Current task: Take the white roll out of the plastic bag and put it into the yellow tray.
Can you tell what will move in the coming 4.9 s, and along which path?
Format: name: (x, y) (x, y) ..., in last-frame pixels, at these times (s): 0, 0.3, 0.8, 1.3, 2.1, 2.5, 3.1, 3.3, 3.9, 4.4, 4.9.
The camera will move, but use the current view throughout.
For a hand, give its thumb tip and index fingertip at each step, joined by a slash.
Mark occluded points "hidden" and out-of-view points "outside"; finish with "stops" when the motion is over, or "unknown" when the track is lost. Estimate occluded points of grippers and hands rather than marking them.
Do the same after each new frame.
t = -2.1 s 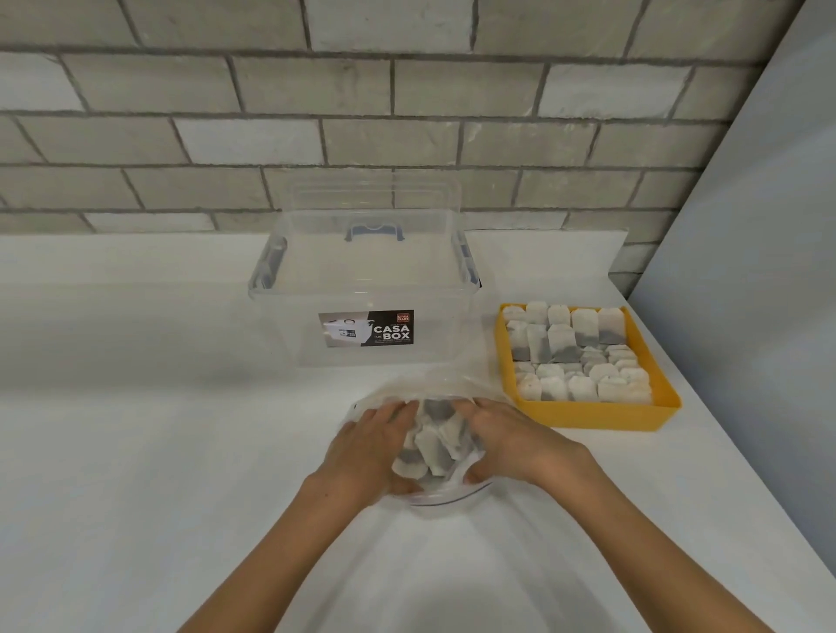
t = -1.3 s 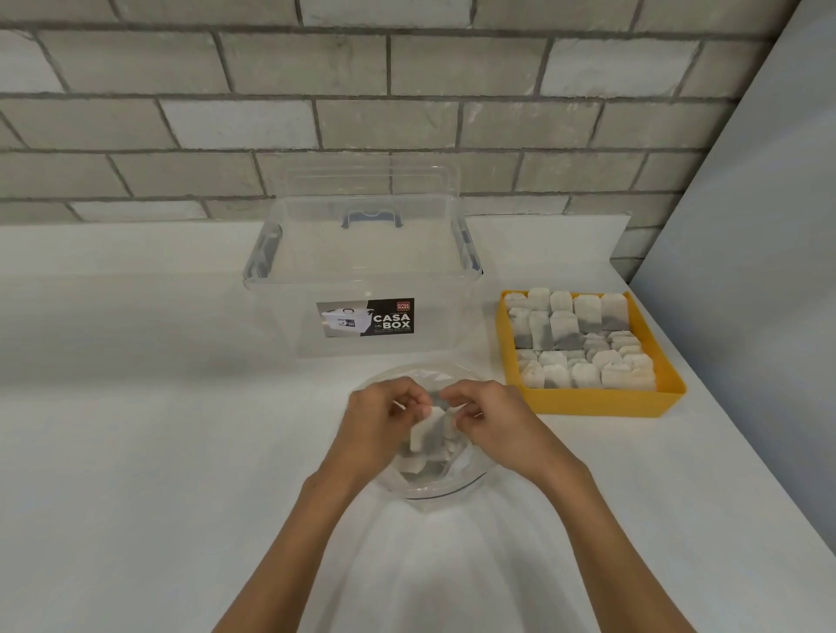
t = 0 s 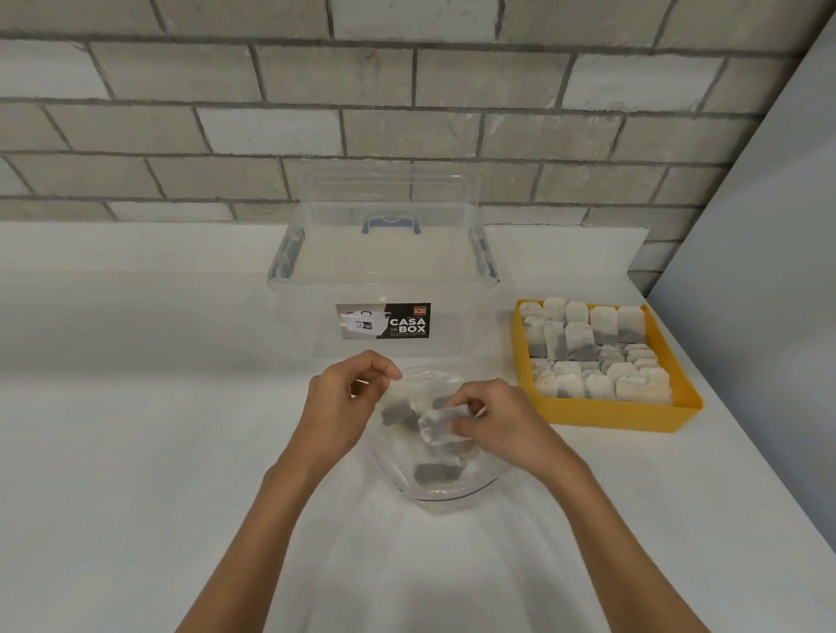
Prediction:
white tea bag roll: (441, 426) (464, 357) (469, 317) (568, 289) (610, 337) stops
white tea bag roll: hidden hidden (444, 341) (493, 331) (556, 318) (579, 312) (639, 333) (636, 341) (637, 340) (640, 340) (644, 339)
left hand: (379, 379)/(399, 380) (445, 370)/(446, 371) (461, 323)/(462, 321) (515, 298)/(532, 292) (550, 312)/(568, 303) (555, 316)/(583, 300) (596, 312)/(597, 276) (592, 315)/(593, 279) (582, 321)/(586, 287) (553, 325)/(561, 297) (439, 398)/(454, 392)
right hand: (450, 423)/(443, 416) (465, 366)/(466, 359) (480, 303)/(474, 296) (584, 267)/(575, 261) (633, 319)/(611, 323) (610, 294)/(594, 296) (651, 320)/(647, 319) (652, 329)/(647, 330) (665, 324)/(652, 312) (599, 299)/(590, 292) (474, 376)/(465, 378)

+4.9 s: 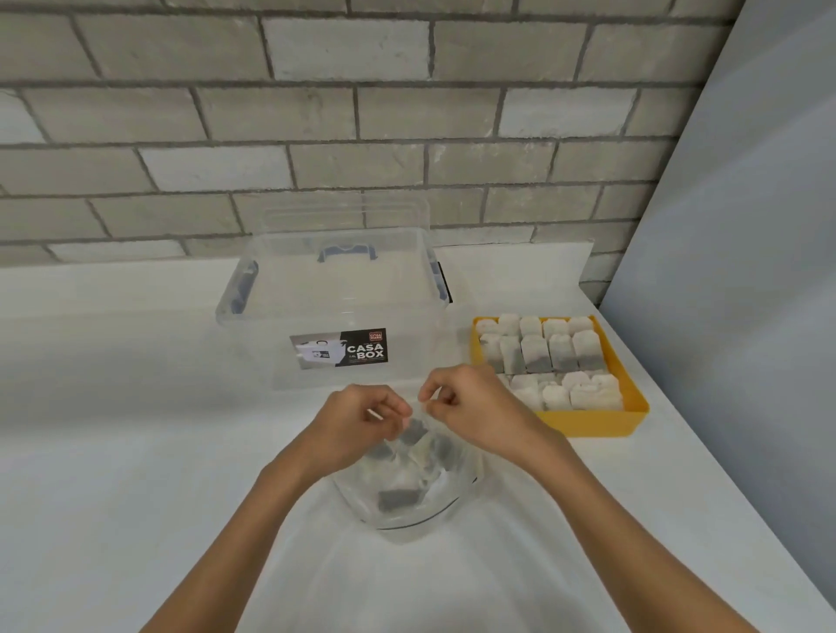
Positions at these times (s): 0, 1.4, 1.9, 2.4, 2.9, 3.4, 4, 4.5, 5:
white tea bag roll: hidden (402, 404) (381, 409) (357, 407) (358, 407) (391, 423) (417, 416) (446, 377) (474, 341)
white tea bag roll: hidden hidden hidden (391, 423) (400, 418) (406, 379) (402, 376) (458, 332) (514, 359)
left hand: (395, 424)/(409, 417) (413, 423)/(403, 404) (378, 387)/(378, 388) (351, 387)/(353, 388) (353, 391)/(362, 390) (395, 402)/(392, 401) (408, 396)/(410, 397) (446, 362)/(446, 350) (470, 340)/(471, 327)
right hand: (428, 399)/(420, 402) (408, 391)/(404, 389) (412, 394)/(395, 397) (413, 422)/(404, 411) (400, 437)/(395, 421) (418, 398)/(410, 379) (406, 351)/(401, 353) (471, 302)/(464, 304) (522, 334)/(512, 337)

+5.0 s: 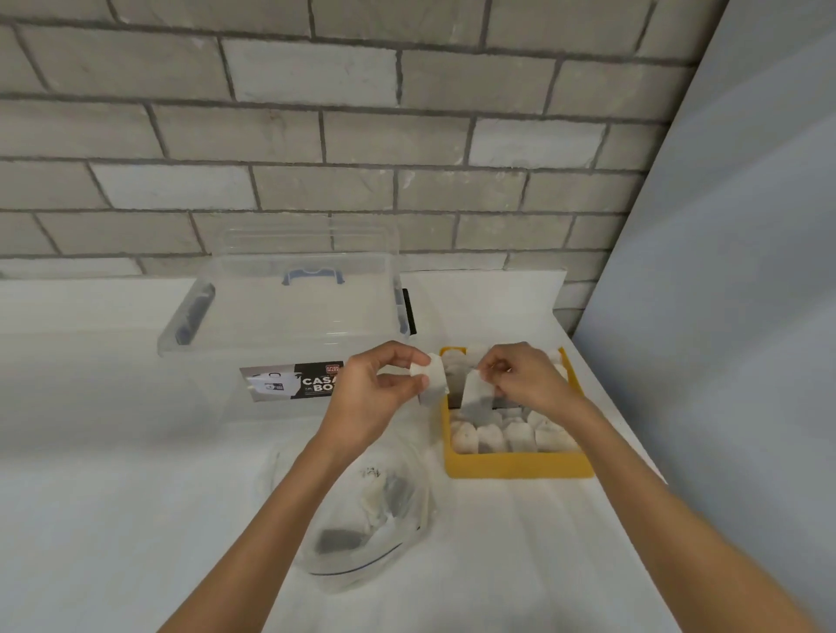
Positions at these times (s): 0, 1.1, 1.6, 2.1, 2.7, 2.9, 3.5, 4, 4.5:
white tea bag roll: (431, 380) (471, 385) (486, 404) stops
white tea bag roll: (477, 395) (461, 406) stops
white tea bag roll: hidden hidden hidden hidden (391, 500) (388, 502) (348, 497) (358, 478) (352, 464)
white tea bag roll: (341, 538) (341, 538) (341, 538) (341, 538) (348, 535) (347, 537) (325, 477) (320, 469) (316, 465)
left hand: (427, 379)/(428, 365) (462, 392)/(475, 360) (457, 383)/(455, 354) (439, 397)/(447, 380) (345, 553)/(355, 504) (340, 560)/(351, 509) (330, 492)/(316, 491) (327, 480)/(330, 473) (331, 464)/(315, 437)
right hand: (486, 369)/(475, 372) (478, 362)/(472, 363) (504, 396)/(493, 395) (506, 379)/(500, 372) (390, 510)/(371, 487) (395, 528)/(380, 477) (365, 468)/(353, 458) (345, 454)/(341, 448) (326, 456)/(325, 446)

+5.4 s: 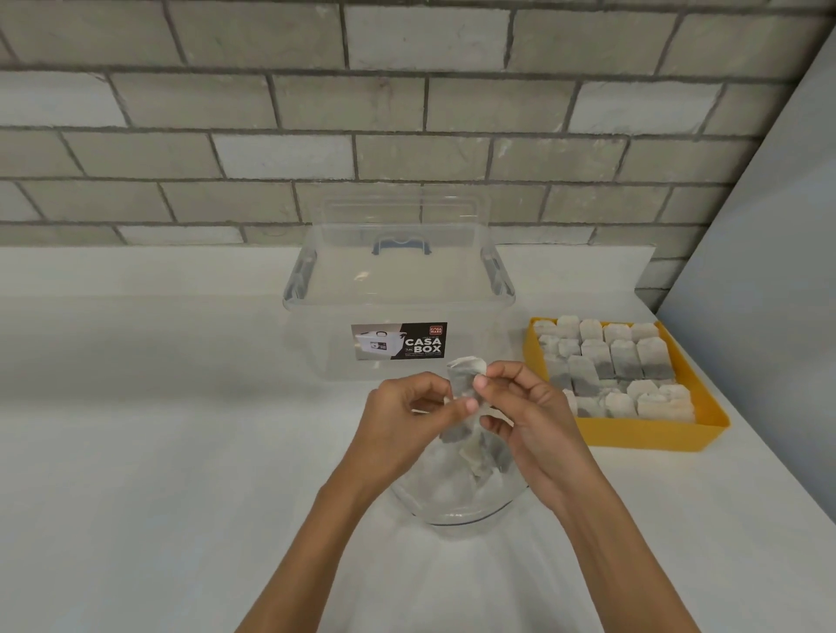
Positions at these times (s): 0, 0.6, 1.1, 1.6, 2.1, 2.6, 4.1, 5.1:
white tea bag roll: (466, 376) (461, 367) (582, 331) (615, 382) (608, 372) hidden (606, 373) (606, 373)
white tea bag roll: (455, 420) (437, 402) (507, 351) (566, 357) (576, 355) (622, 342) (636, 375) (636, 375)
left hand: (477, 401)/(466, 406) (456, 387)/(447, 388) (503, 335)/(515, 330) (561, 340)/(569, 335) (574, 335)/(581, 334) (622, 322)/(625, 310) (577, 350)/(584, 341) (504, 481)/(495, 430)
right hand: (474, 382)/(483, 377) (466, 355)/(461, 343) (593, 308)/(585, 308) (621, 356)/(612, 363) (620, 347)/(606, 350) (637, 323)/(630, 323) (632, 332)/(619, 336) (507, 466)/(494, 427)

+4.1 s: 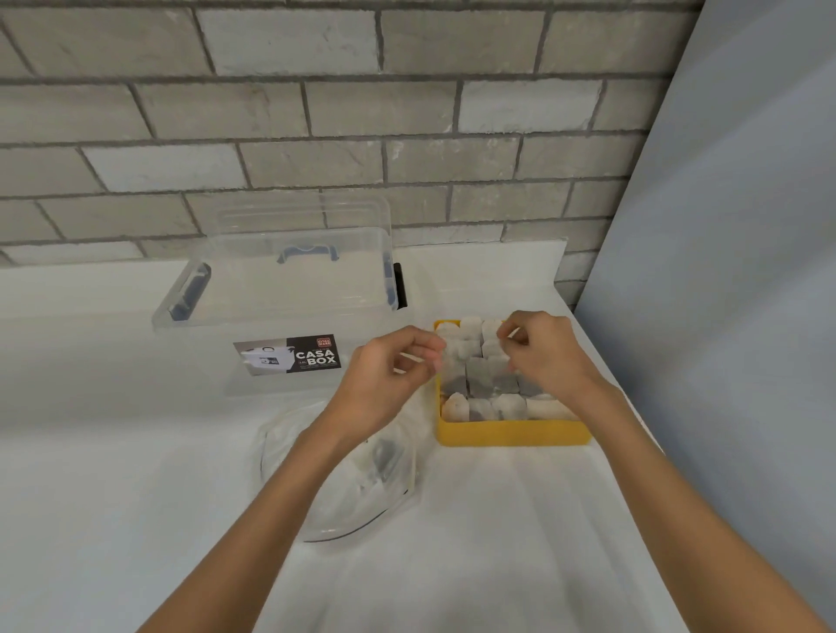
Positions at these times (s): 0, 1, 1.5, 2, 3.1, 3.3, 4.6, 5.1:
white tea bag roll: hidden (376, 467) (349, 454) (315, 444) (324, 423) (332, 400) (549, 374) (551, 374)
white tea bag roll: hidden hidden (330, 451) (291, 438) (324, 453) (319, 449) (445, 378) (445, 376)
left hand: (438, 360)/(444, 351) (388, 490)/(386, 438) (348, 455)/(351, 448) (319, 449)/(318, 438) (334, 427)/(344, 428) (338, 407)/(332, 418) (449, 378)/(455, 369) (444, 376)/(447, 367)
right hand: (510, 335)/(499, 339) (386, 477)/(378, 438) (407, 467)/(395, 425) (383, 435)/(374, 410) (343, 441)/(318, 427) (373, 407)/(356, 409) (558, 351)/(549, 354) (544, 338)/(536, 333)

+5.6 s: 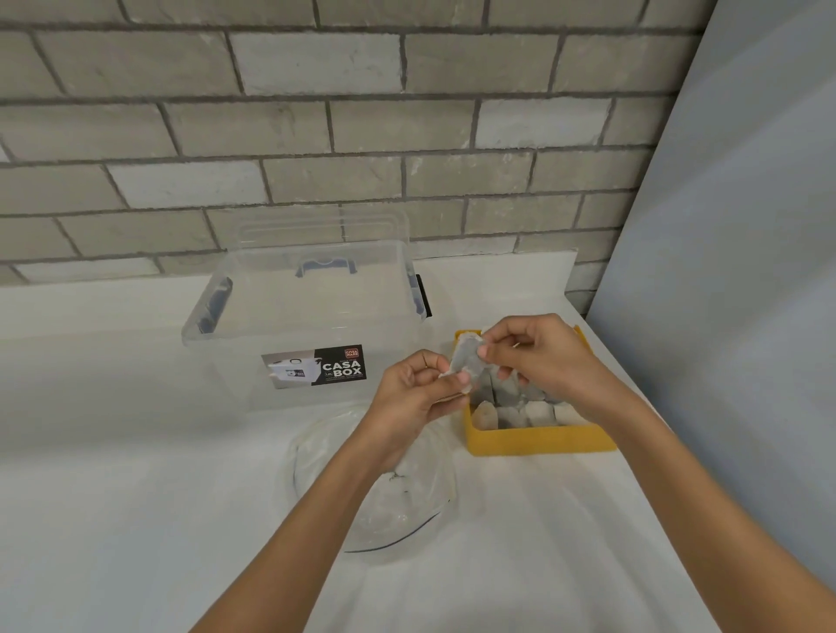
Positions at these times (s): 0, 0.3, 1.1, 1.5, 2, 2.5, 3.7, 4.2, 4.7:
white tea bag roll: (468, 358) (459, 358) (504, 381) (485, 408) (482, 407) hidden (477, 409) stops
white tea bag roll: hidden hidden (388, 458) (388, 458) (388, 458) (383, 459) (358, 425) (333, 427) (325, 430)
left hand: (469, 380)/(453, 374) (465, 379)/(460, 361) (438, 366)/(440, 354) (434, 371)/(435, 361) (431, 372)/(433, 363) (367, 448)/(370, 455) (361, 438)/(359, 430) (334, 408)/(336, 404) (326, 401)/(333, 406)
right hand: (476, 348)/(478, 349) (465, 341)/(456, 336) (513, 354)/(497, 363) (492, 388)/(487, 395) (483, 389)/(487, 387) (434, 393)/(426, 398) (367, 436)/(369, 438) (405, 453)/(389, 454) (372, 458)/(362, 450)

